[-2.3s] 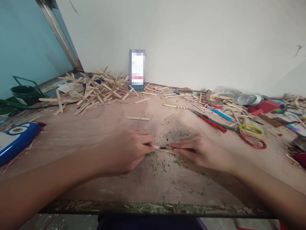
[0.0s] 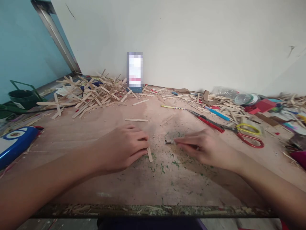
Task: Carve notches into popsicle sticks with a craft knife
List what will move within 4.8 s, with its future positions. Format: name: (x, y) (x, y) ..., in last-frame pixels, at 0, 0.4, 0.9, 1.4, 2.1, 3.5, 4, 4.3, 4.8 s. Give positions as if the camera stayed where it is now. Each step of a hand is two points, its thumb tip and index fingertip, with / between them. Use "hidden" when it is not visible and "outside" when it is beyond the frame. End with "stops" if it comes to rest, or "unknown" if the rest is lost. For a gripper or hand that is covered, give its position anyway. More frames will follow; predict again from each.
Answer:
wooden popsicle stick: (149, 153) (151, 154) (151, 154) (158, 167) stops
craft knife with olive handle: (189, 146) (191, 148) (191, 140) (192, 145) (186, 164) (181, 165) (183, 165) (183, 165) (183, 168)
left hand: (148, 148)/(147, 151) (148, 149)/(147, 152) (150, 149)/(148, 151) (158, 174)/(160, 157) (163, 188)/(162, 147) stops
right hand: (178, 146)/(170, 146) (178, 149)/(169, 149) (179, 143)/(172, 144) (181, 146)/(174, 146) (175, 163)/(175, 173) (173, 161)/(171, 171) (191, 163)/(168, 161) (177, 162)/(164, 167) (181, 163)/(167, 165)

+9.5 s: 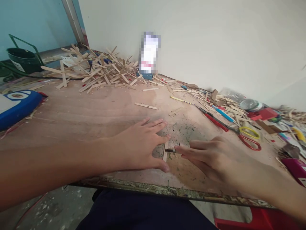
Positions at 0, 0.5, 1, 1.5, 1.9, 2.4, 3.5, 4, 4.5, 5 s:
craft knife with olive handle: (192, 156) (194, 153) (191, 152) (192, 153) (193, 154) (193, 153) (193, 150) (193, 151) (197, 133) (214, 137)
right hand: (191, 153)/(175, 151) (185, 152)/(171, 148) (187, 152)/(172, 147) (183, 153)/(173, 151) (184, 155)/(173, 153) (183, 154)/(173, 152) (184, 150)/(174, 146) (184, 149)/(173, 145) (200, 132)/(186, 128) (202, 123)/(180, 138)

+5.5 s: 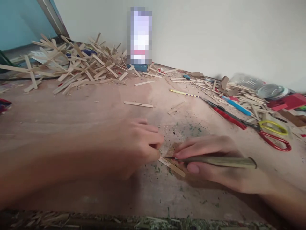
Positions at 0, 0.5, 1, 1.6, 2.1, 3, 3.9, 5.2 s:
wooden popsicle stick: (168, 164) (171, 166) (170, 166) (169, 165) (169, 165) (169, 165) (165, 139) (153, 144)
craft knife with olive handle: (212, 161) (212, 164) (212, 168) (215, 178) (218, 181) (224, 191) (198, 107) (192, 114)
left hand: (142, 152)/(144, 163) (146, 155)/(145, 164) (143, 158)/(145, 165) (152, 160)/(143, 167) (152, 159)/(148, 165) (144, 158)/(146, 167) (149, 140)/(154, 146) (149, 135)/(153, 139)
right hand: (186, 166)/(176, 163) (184, 168)/(174, 170) (183, 169)/(174, 173) (184, 174)/(176, 181) (186, 171)/(182, 180) (190, 178)/(180, 187) (176, 100)/(186, 119) (171, 119)/(172, 121)

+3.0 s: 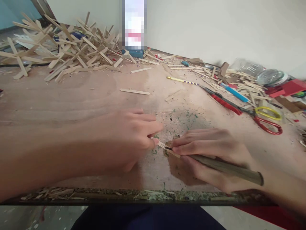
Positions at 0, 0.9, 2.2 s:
wooden popsicle stick: (166, 148) (166, 117) (150, 120)
craft knife with olive handle: (214, 164) (195, 90) (188, 97)
left hand: (142, 142)/(144, 149) (145, 122)/(151, 129) (146, 118)/(150, 124)
right hand: (185, 156)/(175, 163) (172, 84)/(182, 103) (168, 103)/(169, 104)

